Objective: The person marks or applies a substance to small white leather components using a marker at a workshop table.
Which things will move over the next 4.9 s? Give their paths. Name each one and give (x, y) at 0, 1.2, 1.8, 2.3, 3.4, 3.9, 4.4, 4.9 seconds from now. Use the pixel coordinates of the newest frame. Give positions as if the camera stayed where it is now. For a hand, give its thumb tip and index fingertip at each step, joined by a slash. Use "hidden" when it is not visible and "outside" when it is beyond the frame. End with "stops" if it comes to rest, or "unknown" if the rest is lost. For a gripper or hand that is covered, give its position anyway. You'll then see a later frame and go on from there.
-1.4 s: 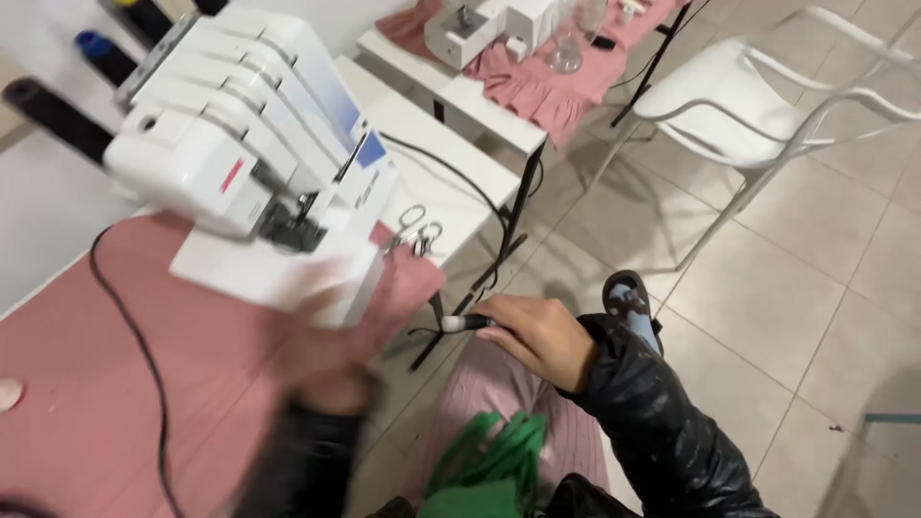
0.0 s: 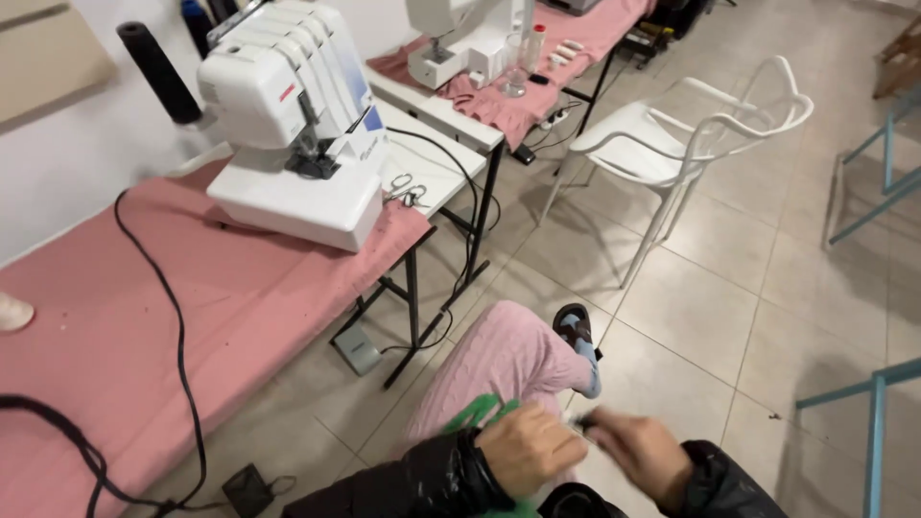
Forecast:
small black thread spool with white end: (587, 422) outside outside (840, 517) (826, 491) outside outside outside
left hand: (563, 456)/(569, 449) (753, 501)/(772, 505) (780, 513)/(799, 513) (779, 512)/outside outside outside outside outside
right hand: (592, 435)/(586, 424) outside outside outside outside/(801, 508) unknown

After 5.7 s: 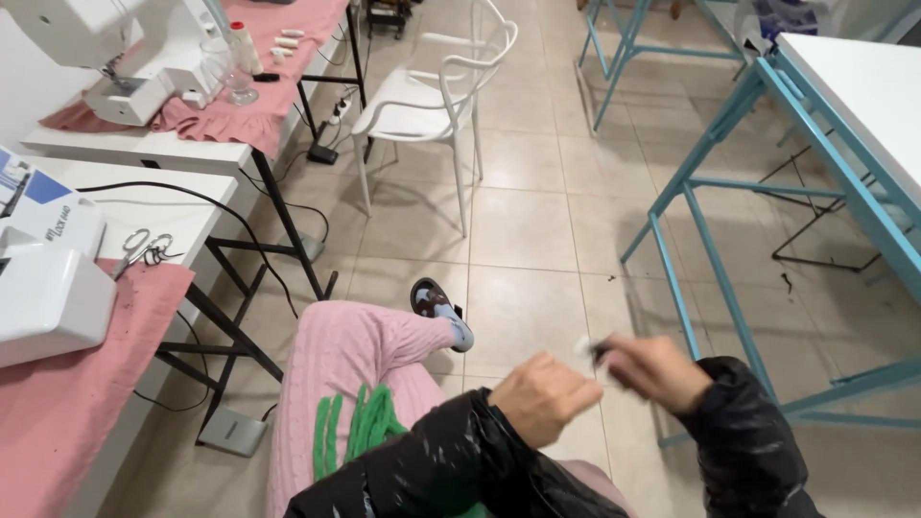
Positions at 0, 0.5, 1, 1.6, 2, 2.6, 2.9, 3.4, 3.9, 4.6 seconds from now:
small black thread spool with white end: (597, 350) (589, 370) (584, 404) (602, 364) (603, 420) (594, 379) (585, 432) (604, 430) (609, 382) (612, 387)
right hand: (606, 360)/(596, 357) (594, 380)/(585, 384) (592, 410)/(583, 413) (612, 365)/(605, 382) (614, 421)/(605, 429) (602, 384)/(591, 389) (600, 436)/(591, 432) (614, 434)/(599, 430) (618, 387)/(607, 388) (621, 389)/(609, 394)

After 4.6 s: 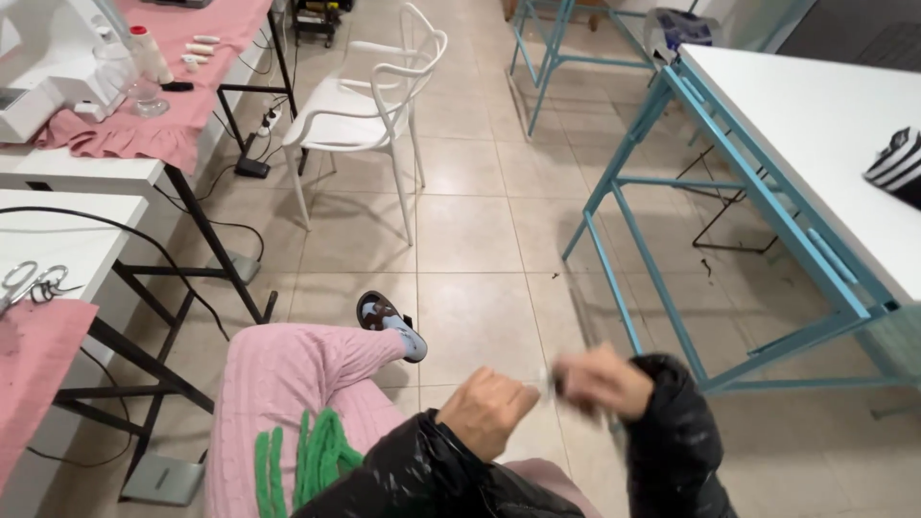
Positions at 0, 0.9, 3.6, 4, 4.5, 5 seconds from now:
small black thread spool with white end: (557, 381) (547, 425) (548, 367) (538, 366) stops
left hand: (513, 412)/(530, 401) (495, 397)/(508, 393) outside/(77, 502) (401, 375)/(385, 326) (509, 387)/(516, 385) (497, 400)/(505, 391)
right hand: (565, 383)/(554, 389) (557, 426)/(546, 427) (559, 377)/(542, 379) (544, 376)/(533, 375) (539, 380)/(530, 376) (535, 391)/(526, 389)

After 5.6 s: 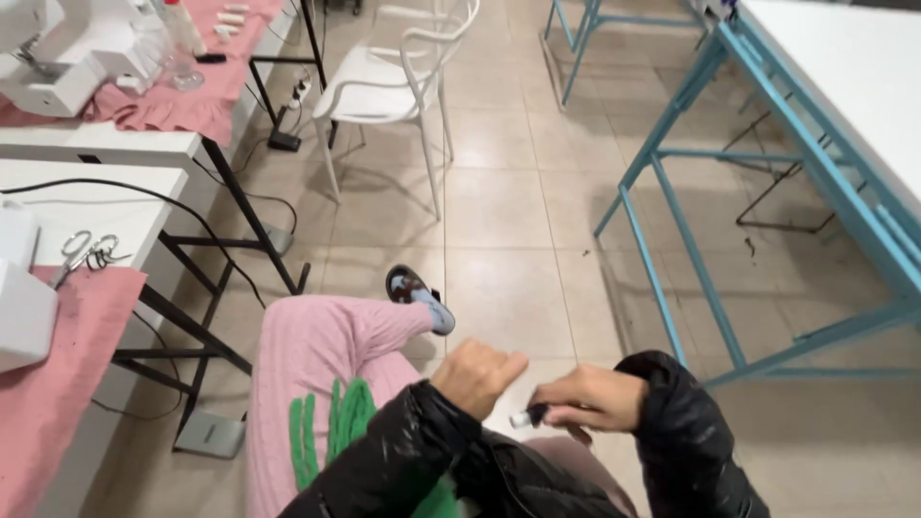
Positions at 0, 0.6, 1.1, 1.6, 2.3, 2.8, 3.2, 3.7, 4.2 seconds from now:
small black thread spool with white end: (535, 414) (554, 357) (552, 382) (551, 405) (555, 388) (549, 406) (558, 363) (558, 371) (554, 388)
left hand: (520, 390)/(525, 385) (521, 390)/(523, 385) (527, 404)/(529, 396) (530, 406)/(538, 393) (532, 410)/(535, 402) stops
right hand: (558, 400)/(541, 397) (559, 384)/(546, 385) (563, 401)/(551, 409) (568, 409)/(555, 404) stops

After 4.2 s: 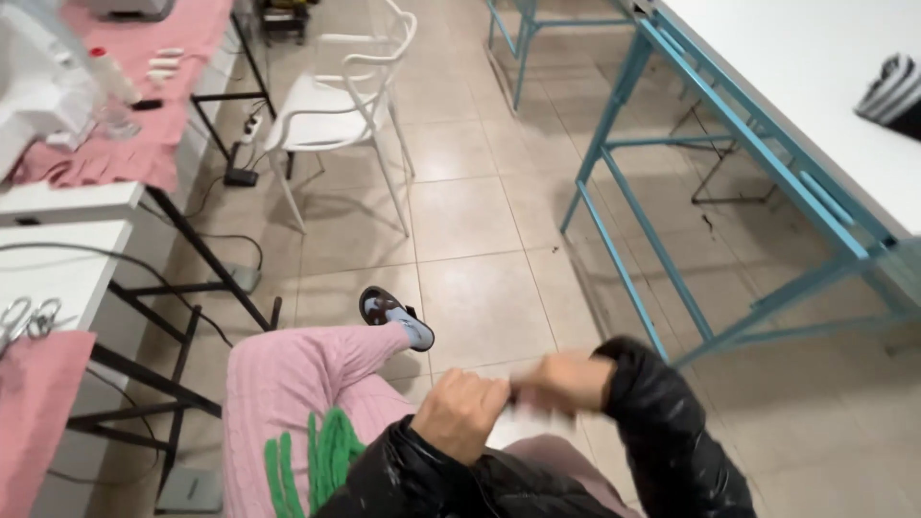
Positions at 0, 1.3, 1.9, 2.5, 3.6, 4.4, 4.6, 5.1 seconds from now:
small black thread spool with white end: (515, 393) (536, 373) (515, 391) (536, 375) (535, 366) (522, 429) (523, 370) (520, 412)
left hand: (500, 417)/(498, 412) (493, 412)/(499, 403) (493, 414)/(497, 406) (495, 424)/(502, 415) (501, 436)/(509, 418) stops
right hand: (529, 407)/(526, 406) (543, 377)/(534, 382) (532, 408)/(540, 409) (542, 377)/(535, 382) (542, 387)/(532, 390) (541, 429)/(533, 430) (539, 391)/(536, 396) (539, 404)/(524, 404)

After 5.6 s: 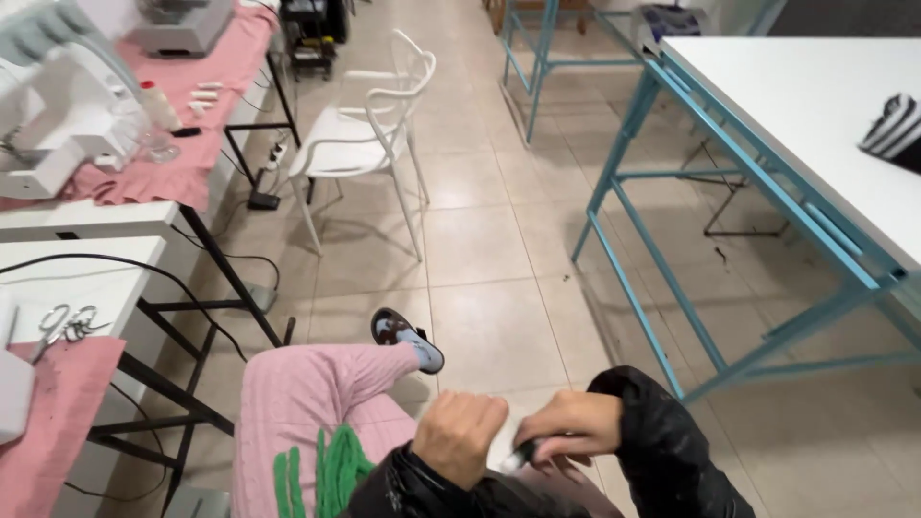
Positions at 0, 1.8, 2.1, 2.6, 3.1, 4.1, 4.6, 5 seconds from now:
small black thread spool with white end: (524, 453) (512, 363) (509, 361) (500, 411) (520, 394) (523, 372) (534, 442) (529, 365)
left hand: (500, 431)/(500, 420) outside/(375, 460) (461, 369)/(443, 334) (473, 381)/(479, 372) (482, 391)/(490, 380) (503, 415)/(510, 408) (499, 412)/(503, 406) (506, 422)/(514, 411)
right hand: (536, 422)/(528, 418) (523, 368)/(510, 372) (519, 369)/(502, 372) (514, 414)/(504, 419) (528, 399)/(513, 401) (531, 380)/(521, 375) (548, 414)/(530, 410) (537, 373)/(527, 363)

